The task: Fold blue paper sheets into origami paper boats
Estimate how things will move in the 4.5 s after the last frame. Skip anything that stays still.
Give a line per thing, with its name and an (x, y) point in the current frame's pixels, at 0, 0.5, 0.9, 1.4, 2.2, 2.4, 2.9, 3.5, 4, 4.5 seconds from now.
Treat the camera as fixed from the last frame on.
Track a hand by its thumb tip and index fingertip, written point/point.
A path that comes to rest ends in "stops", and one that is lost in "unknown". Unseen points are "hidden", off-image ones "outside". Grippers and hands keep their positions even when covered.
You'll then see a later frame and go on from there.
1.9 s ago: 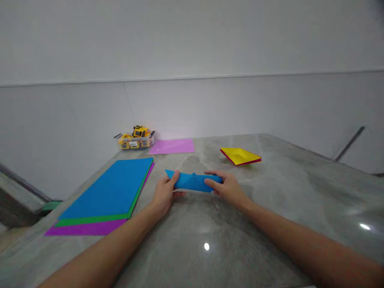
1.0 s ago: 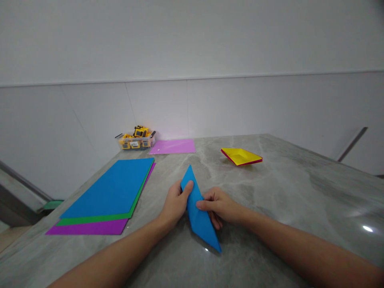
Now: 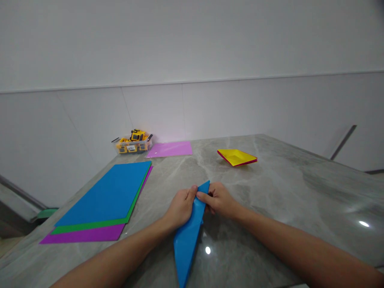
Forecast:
blue paper boat: (190, 230) (181, 221) (175, 208) (180, 218) (182, 207) (182, 208) (182, 208) (182, 208) (183, 211) (185, 218)
stack of yellow and pink paper boats: (237, 158) (237, 158) (231, 157) (231, 159) (199, 196) (199, 197) (200, 197) (199, 198) (200, 200) (204, 203)
left hand: (200, 186)/(207, 208) (201, 184)/(196, 206) (175, 175)/(185, 190) (187, 189)/(188, 189) (181, 182)/(188, 182) (182, 181)/(190, 181) (179, 179)/(184, 181) (179, 179)/(181, 181) (181, 181)/(184, 183) (184, 184)/(185, 184)
right hand: (196, 194)/(206, 211) (201, 179)/(208, 199) (237, 158)/(239, 152) (242, 163)/(240, 164) (210, 217)/(196, 197) (208, 218)/(195, 198) (209, 217)/(196, 197) (206, 219)/(195, 197) (205, 215)/(192, 199) (197, 204)/(192, 200)

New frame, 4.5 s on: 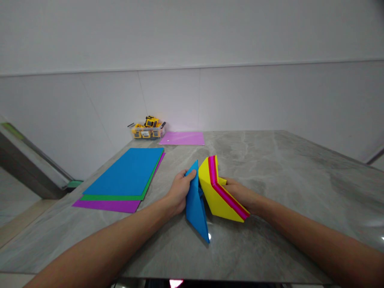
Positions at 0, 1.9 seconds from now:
right hand: (210, 192)/(204, 188) (216, 176)/(208, 184)

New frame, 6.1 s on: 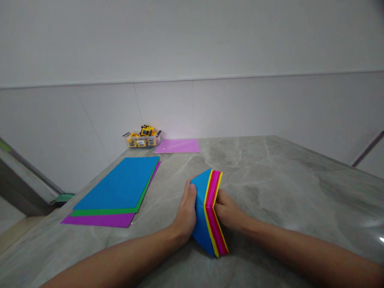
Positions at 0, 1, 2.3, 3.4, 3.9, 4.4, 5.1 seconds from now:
blue paper boat: (202, 212) (203, 178) (198, 173) (199, 176) stops
stack of yellow and pink paper boats: (214, 211) (202, 204) (203, 200) (202, 202) (201, 205) (202, 205) (205, 206)
left hand: (191, 183)/(193, 179) (203, 194)/(207, 193) (203, 191)/(202, 192) (197, 196)/(196, 186) (199, 200)/(199, 188) (201, 201)/(205, 191) (203, 205)/(205, 190)
right hand: (200, 201)/(194, 200) (203, 194)/(199, 191) (204, 190)/(201, 192) (205, 189)/(204, 195) (206, 191)/(205, 195) stops

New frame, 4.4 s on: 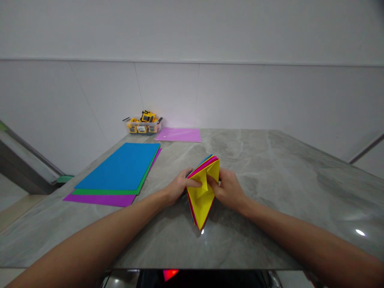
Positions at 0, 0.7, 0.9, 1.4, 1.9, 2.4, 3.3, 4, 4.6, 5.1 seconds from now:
blue paper boat: (200, 164) (201, 163) (201, 164) (200, 160) (206, 170) (212, 179) (243, 154) stops
stack of yellow and pink paper boats: (202, 190) (207, 191) (208, 192) (198, 182) (203, 187) (224, 169) (255, 147) (266, 148) stops
blue paper sheet: (122, 167) (122, 167) (122, 167) (122, 167) (122, 167) (122, 167) (122, 167) (120, 163) (119, 167) (111, 161)
left hand: (201, 187)/(206, 177) (204, 189)/(206, 176) (203, 191)/(206, 176) (202, 175)/(200, 174) (205, 178)/(201, 177) (202, 173)/(205, 168) (202, 179)/(203, 176) (155, 164)/(144, 157) (147, 163)/(146, 159) (143, 154)/(141, 153)
right hand: (207, 176)/(207, 181) (208, 177)/(206, 181) (208, 177)/(207, 182) (203, 178)/(201, 165) (206, 179)/(201, 177) (216, 168)/(215, 166) (264, 149)/(270, 144) (227, 160)/(222, 162) (225, 164)/(220, 165) (224, 164)/(220, 165)

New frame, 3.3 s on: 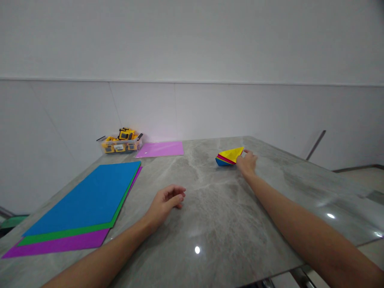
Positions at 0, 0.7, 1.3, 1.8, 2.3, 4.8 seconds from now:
blue paper sheet: (93, 196) (90, 193) (89, 197) (77, 193) (167, 180) (202, 180)
left hand: (183, 196)/(185, 192) (135, 186)/(123, 179) (126, 186)/(125, 181) (121, 176)/(118, 175) (181, 195)/(183, 195) (155, 181)/(160, 176)
right hand: (240, 156)/(243, 151) (207, 172)/(202, 175) (205, 176)/(202, 178) (205, 176)/(202, 177) (192, 184)/(186, 174) unknown

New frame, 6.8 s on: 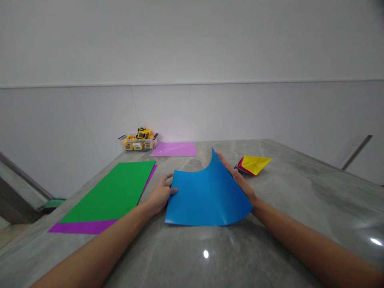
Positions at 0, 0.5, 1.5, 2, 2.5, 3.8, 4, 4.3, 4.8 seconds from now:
blue paper sheet: (208, 196) (204, 210) (214, 212) (212, 215) stops
left hand: (181, 192)/(176, 175) (189, 196)/(194, 187) (186, 208)/(188, 201) (186, 210)/(189, 199) (184, 203)/(186, 204) (173, 205)/(188, 207) (173, 205)/(188, 207) (172, 206)/(188, 207) (171, 208)/(188, 206)
right hand: (234, 168)/(219, 155) (204, 206)/(194, 184) (211, 213)/(199, 198) (208, 219)/(194, 201) (209, 219)/(195, 201) (206, 217)/(193, 202) (205, 217)/(192, 202) (204, 216)/(192, 202) (203, 199)/(202, 184)

